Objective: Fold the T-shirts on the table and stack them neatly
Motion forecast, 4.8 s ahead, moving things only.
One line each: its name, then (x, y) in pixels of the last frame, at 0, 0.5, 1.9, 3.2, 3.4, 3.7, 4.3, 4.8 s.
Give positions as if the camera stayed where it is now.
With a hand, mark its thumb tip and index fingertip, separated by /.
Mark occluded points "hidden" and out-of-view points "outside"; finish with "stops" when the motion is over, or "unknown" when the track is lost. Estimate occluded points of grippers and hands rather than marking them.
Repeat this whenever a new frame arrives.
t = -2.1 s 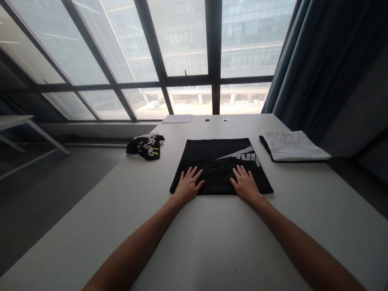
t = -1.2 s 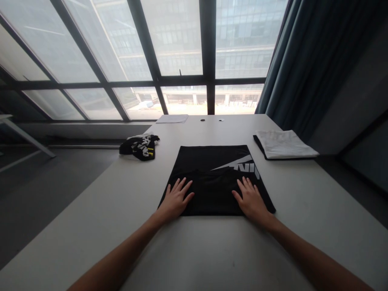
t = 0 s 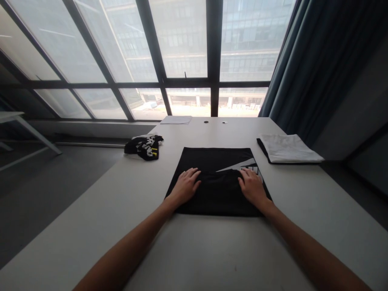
left hand: (198, 181)/(200, 172) (208, 191)/(208, 178) unknown
right hand: (240, 178)/(239, 171) (232, 187)/(235, 176) (242, 188)/(243, 177) (244, 187)/(246, 178) unknown

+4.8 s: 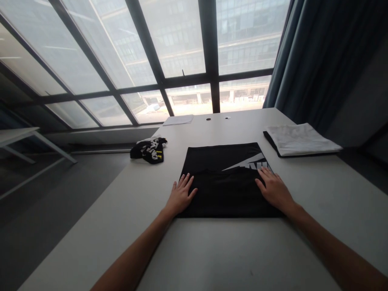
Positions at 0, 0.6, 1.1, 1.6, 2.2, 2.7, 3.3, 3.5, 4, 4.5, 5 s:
black T-shirt with white Nike logo: (227, 179) (226, 179) (227, 178) (226, 179) (225, 180) (226, 180) (226, 179) (225, 180) (228, 194) (225, 184) (223, 181)
left hand: (195, 189)/(193, 177) (195, 189)/(193, 177) (195, 188)/(193, 177) (196, 189)/(196, 176) (197, 197)/(199, 183) (174, 218)/(180, 212) (170, 214)/(176, 211) (167, 215)/(173, 213) (152, 206)/(158, 206) (185, 168)/(183, 172) (183, 164)/(183, 167)
right hand: (256, 180)/(256, 171) (255, 183)/(255, 173) (255, 183)/(255, 173) (253, 184)/(252, 171) (251, 192)/(247, 180) (289, 216)/(281, 208) (293, 213)/(286, 211) (297, 214)/(290, 211) (313, 197)/(310, 198) (261, 162)/(261, 163) (260, 159)/(260, 160)

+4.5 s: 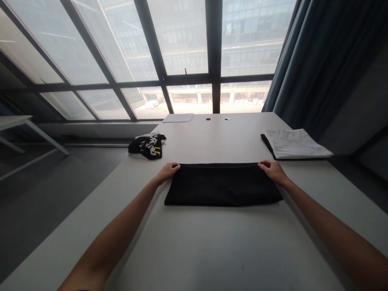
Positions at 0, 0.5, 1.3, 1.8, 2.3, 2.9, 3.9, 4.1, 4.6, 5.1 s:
left hand: (183, 166)/(181, 170) (181, 162)/(181, 166) (236, 180)/(241, 174) (244, 188)/(246, 178) (244, 189)/(244, 175) (215, 175)/(215, 165) (200, 182)/(201, 170) (214, 183)/(214, 170) (233, 188)/(232, 174) (233, 189)/(232, 175)
right hand: (258, 164)/(259, 165) (257, 161)/(257, 162) (277, 188)/(276, 180) (266, 182)/(262, 171) (245, 174)/(247, 164) (246, 170)/(250, 162) (247, 170)/(250, 162) (247, 169)/(250, 162) (247, 168)/(250, 160) (234, 177)/(236, 168)

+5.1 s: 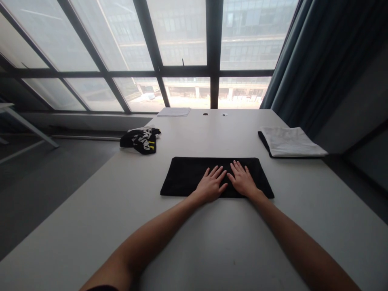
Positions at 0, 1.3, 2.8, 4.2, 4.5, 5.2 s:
left hand: (228, 185)/(227, 171) (212, 170)/(210, 160) (224, 177)/(221, 165) unknown
right hand: (229, 173)/(231, 164) (238, 169)/(241, 160) (233, 168)/(233, 158) (240, 167)/(243, 159) stops

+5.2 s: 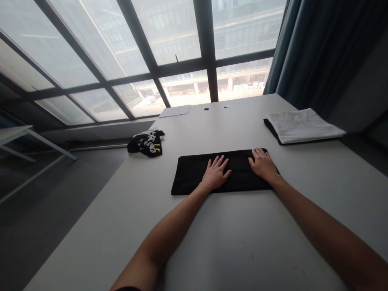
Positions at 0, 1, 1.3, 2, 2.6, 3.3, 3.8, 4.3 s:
right hand: (250, 158)/(253, 150) (244, 160)/(246, 151) (246, 159)/(249, 151) (247, 158)/(251, 151) (239, 164)/(238, 154) (248, 155)/(250, 147) (248, 159)/(252, 151) (253, 157)/(259, 149)

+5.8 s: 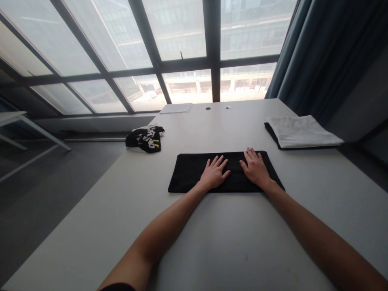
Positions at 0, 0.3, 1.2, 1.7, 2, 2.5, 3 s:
right hand: (242, 161)/(246, 152) (240, 163)/(242, 155) (239, 163)/(241, 153) (251, 158)/(258, 152) (242, 162)/(243, 153) stops

